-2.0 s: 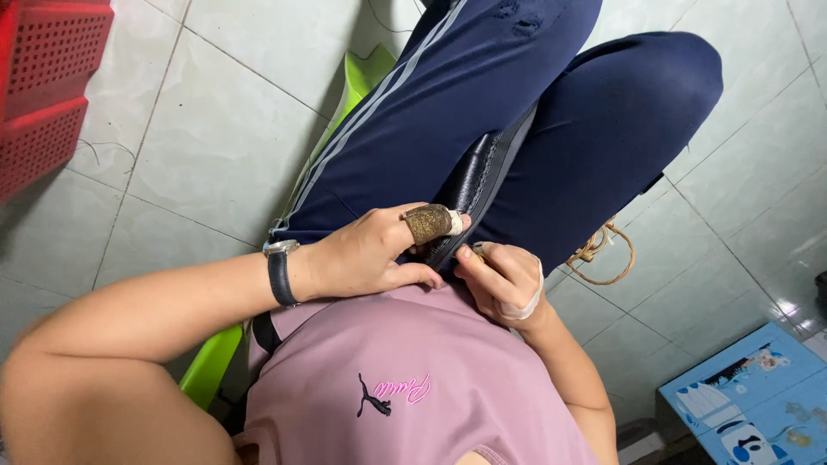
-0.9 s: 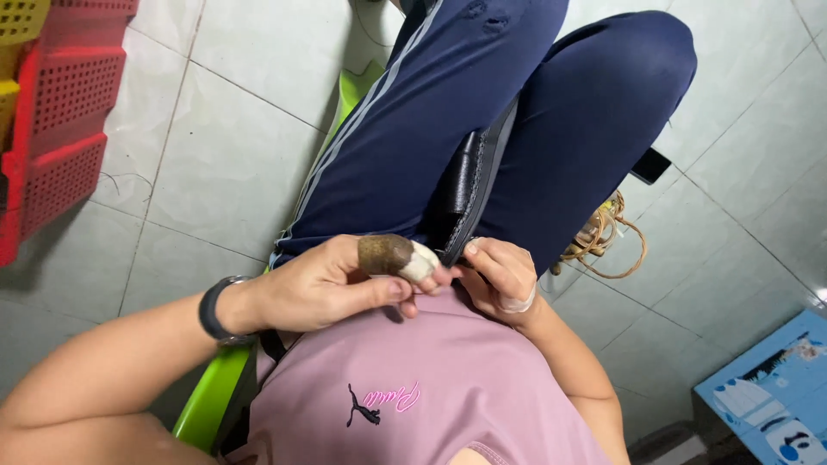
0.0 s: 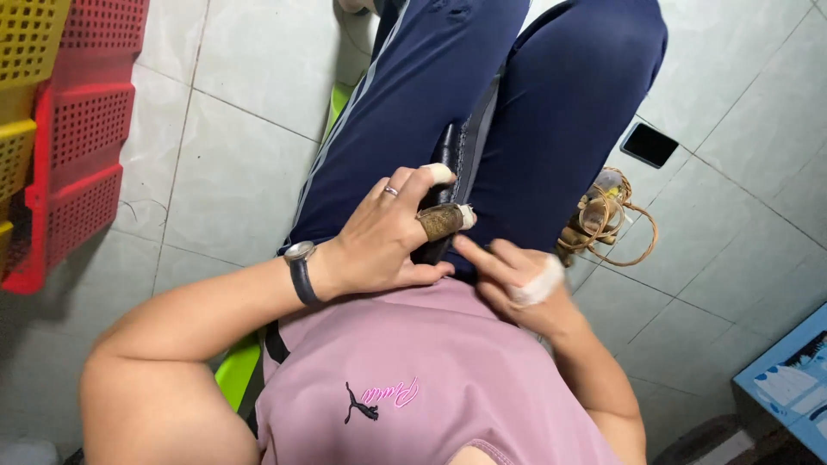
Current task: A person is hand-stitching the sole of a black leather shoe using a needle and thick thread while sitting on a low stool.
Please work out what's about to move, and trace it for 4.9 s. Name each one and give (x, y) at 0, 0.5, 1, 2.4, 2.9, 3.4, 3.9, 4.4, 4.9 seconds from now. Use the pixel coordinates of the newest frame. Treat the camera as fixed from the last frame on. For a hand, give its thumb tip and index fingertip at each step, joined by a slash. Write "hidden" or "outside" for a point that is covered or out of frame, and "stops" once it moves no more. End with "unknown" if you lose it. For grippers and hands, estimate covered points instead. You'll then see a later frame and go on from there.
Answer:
black leather slide sandal: (457, 168) (472, 152) (474, 146) (469, 156) (468, 157) (464, 157) (466, 156) (482, 159) (486, 146)
wooden-handled stitching awl: hidden hidden (743, 304) hidden (608, 316) (573, 257) (588, 238) (647, 268) (534, 264)
thick dark thread: hidden hidden hidden hidden (507, 277) (489, 260) (502, 251) (514, 231) (527, 209)
left hand: (453, 270)/(463, 214) (466, 266)/(475, 215) (466, 274)/(481, 181) (474, 269)/(485, 202) (476, 267)/(484, 202) (473, 265)/(482, 202) (473, 259)/(479, 202) (484, 271)/(505, 188) (490, 273)/(503, 199)
right hand: (492, 272)/(474, 236) (500, 257)/(490, 225) (720, 304)/(739, 300) (561, 259)/(549, 238) (568, 313)/(559, 303) (547, 249)/(546, 247) (575, 229)/(570, 228) (625, 231)/(645, 220) (500, 246)/(499, 234)

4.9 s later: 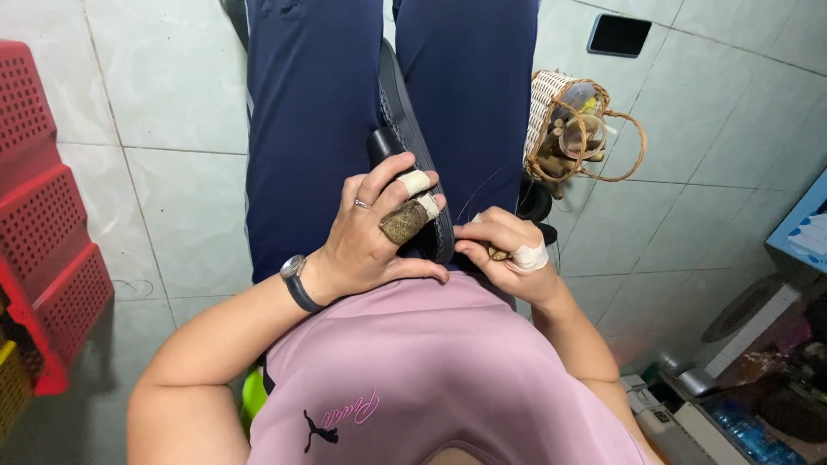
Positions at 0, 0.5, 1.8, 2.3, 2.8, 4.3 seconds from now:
black leather slide sandal: (407, 149) (405, 148) (400, 158) (413, 143) (502, 205) (473, 196)
wooden-handled stitching awl: (499, 253) (486, 253) (636, 221) (485, 234) (666, 261) (646, 139)
left hand: (453, 280)/(443, 201) (449, 280)/(442, 207) (432, 284)/(423, 209) (461, 270)/(467, 193) (407, 185)/(346, 55) (403, 219)/(420, 177)
right hand: (458, 244)/(455, 232) (452, 241)/(450, 239) (622, 206)/(646, 191) (442, 266)/(461, 205) (602, 276)/(620, 220) (600, 110)/(598, 89)

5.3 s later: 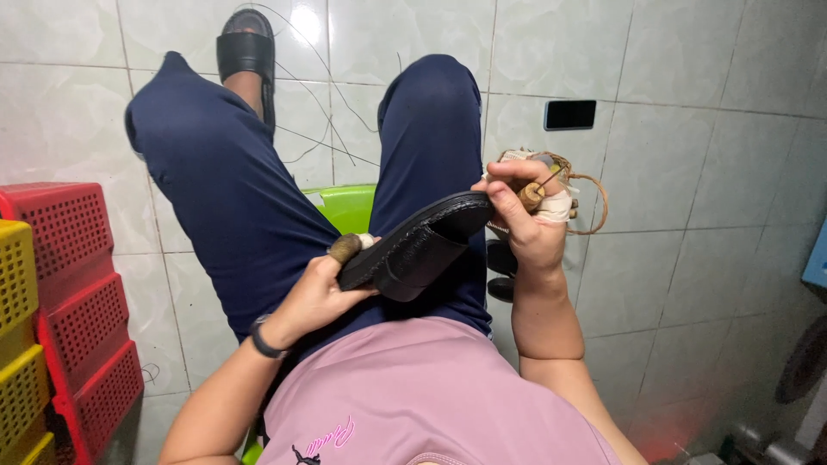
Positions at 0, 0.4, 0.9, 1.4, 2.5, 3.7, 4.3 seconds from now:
black leather slide sandal: (416, 245) (392, 289) (407, 245) (378, 220) (366, 209) stops
wooden-handled stitching awl: (532, 195) (524, 232) (519, 276) (440, 273) (434, 290) (460, 302) (458, 299)
left hand: (381, 286)/(378, 245) (348, 313)/(363, 279) (352, 232)/(346, 198) (342, 211)/(360, 174) (405, 310)/(400, 232) (437, 296)/(409, 233) (434, 295)/(408, 231)
right hand: (489, 184)/(491, 167) (487, 226)/(485, 208) (466, 302)/(494, 225) (400, 288)/(424, 239) (425, 307)/(423, 264) (452, 312)/(447, 285) (450, 306)/(441, 279)

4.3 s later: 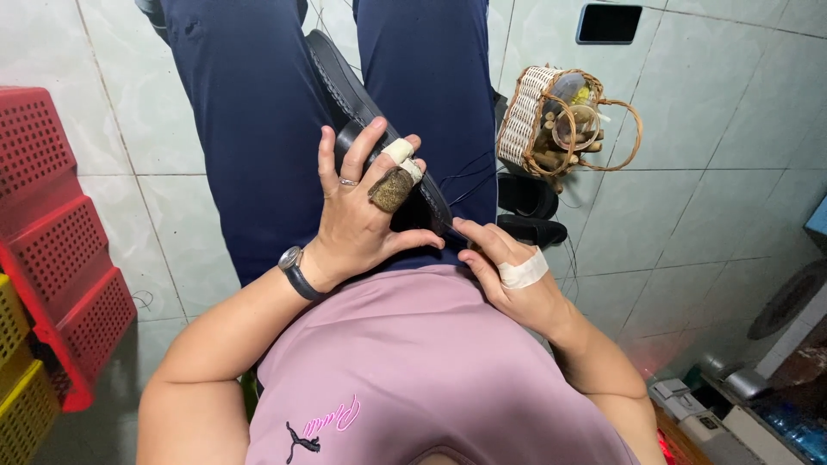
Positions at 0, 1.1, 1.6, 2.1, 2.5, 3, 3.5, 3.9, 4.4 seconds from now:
wooden-handled stitching awl: (476, 247) (460, 230) (577, 266) outside (502, 246) (483, 229) (482, 203) (497, 234) (503, 215)
thick dark thread: (465, 171) hidden (495, 234) (485, 293) (446, 214) (438, 254) (433, 225) (437, 243) (435, 255)
left hand: (451, 244)/(422, 164) (441, 246)/(423, 164) (446, 246)/(426, 157) (443, 255)/(427, 167) (432, 256)/(419, 171) (436, 254)/(418, 173) (433, 249)/(414, 180) (425, 267)/(428, 180) (436, 281)/(420, 194)
right hand: (466, 255)/(457, 222) (446, 240)/(451, 209) (567, 274)/(592, 252) (762, 354)/outside (472, 239)/(465, 220) (449, 219)/(446, 211) (448, 195)/(444, 191) (461, 244)/(459, 244) (472, 220)/(458, 227)

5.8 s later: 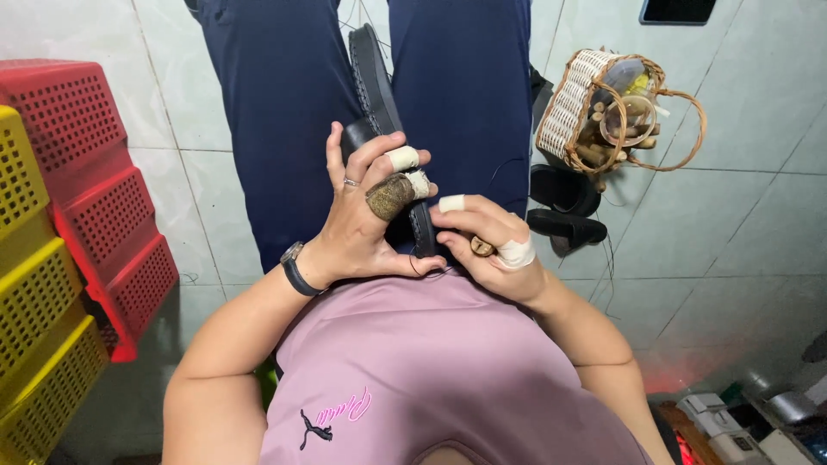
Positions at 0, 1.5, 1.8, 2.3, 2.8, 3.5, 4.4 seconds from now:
black leather slide sandal: (384, 132) (382, 131) (383, 132) (406, 119) stops
wooden-handled stitching awl: (482, 245) (505, 242) (515, 242) (559, 217) (561, 216) (548, 211) (569, 201)
thick dark thread: (424, 262) (446, 251) (441, 251) (498, 232) stops
left hand: (447, 269)/(433, 190) (450, 268)/(438, 185) (453, 265)/(441, 183) (507, 245)/(502, 155) (508, 245)/(502, 152) (506, 244)/(495, 155) (508, 239)/(495, 161)
right hand: (445, 237)/(437, 220) (465, 235)/(463, 225) (474, 234)/(473, 226) (554, 236)/(540, 207) (564, 222)/(532, 199) (571, 209)/(528, 194) (573, 215)/(550, 191)

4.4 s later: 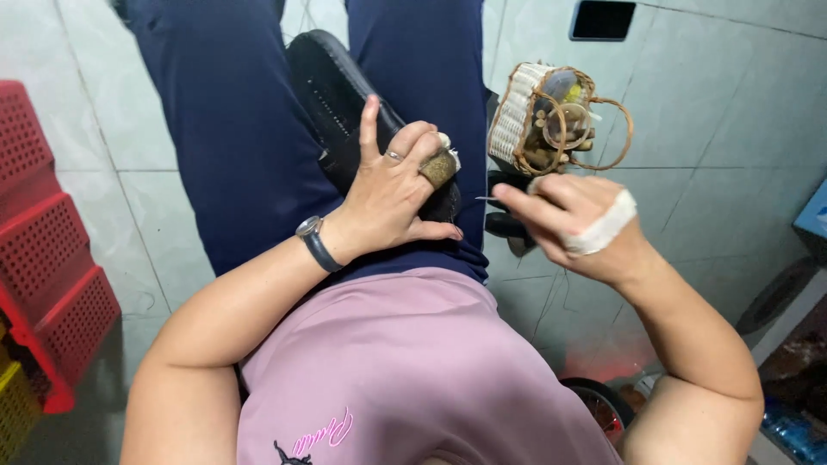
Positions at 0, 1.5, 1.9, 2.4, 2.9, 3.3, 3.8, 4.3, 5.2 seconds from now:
wooden-handled stitching awl: (517, 199) (484, 215) (491, 211) (499, 212) (488, 216) stops
right hand: (521, 212)/(499, 190) (496, 222)/(470, 210) (508, 217)/(477, 200) (508, 221)/(476, 202) (495, 223)/(470, 209) (508, 218)/(474, 197) (500, 219)/(472, 205) (492, 222)/(466, 216) (502, 221)/(472, 203)

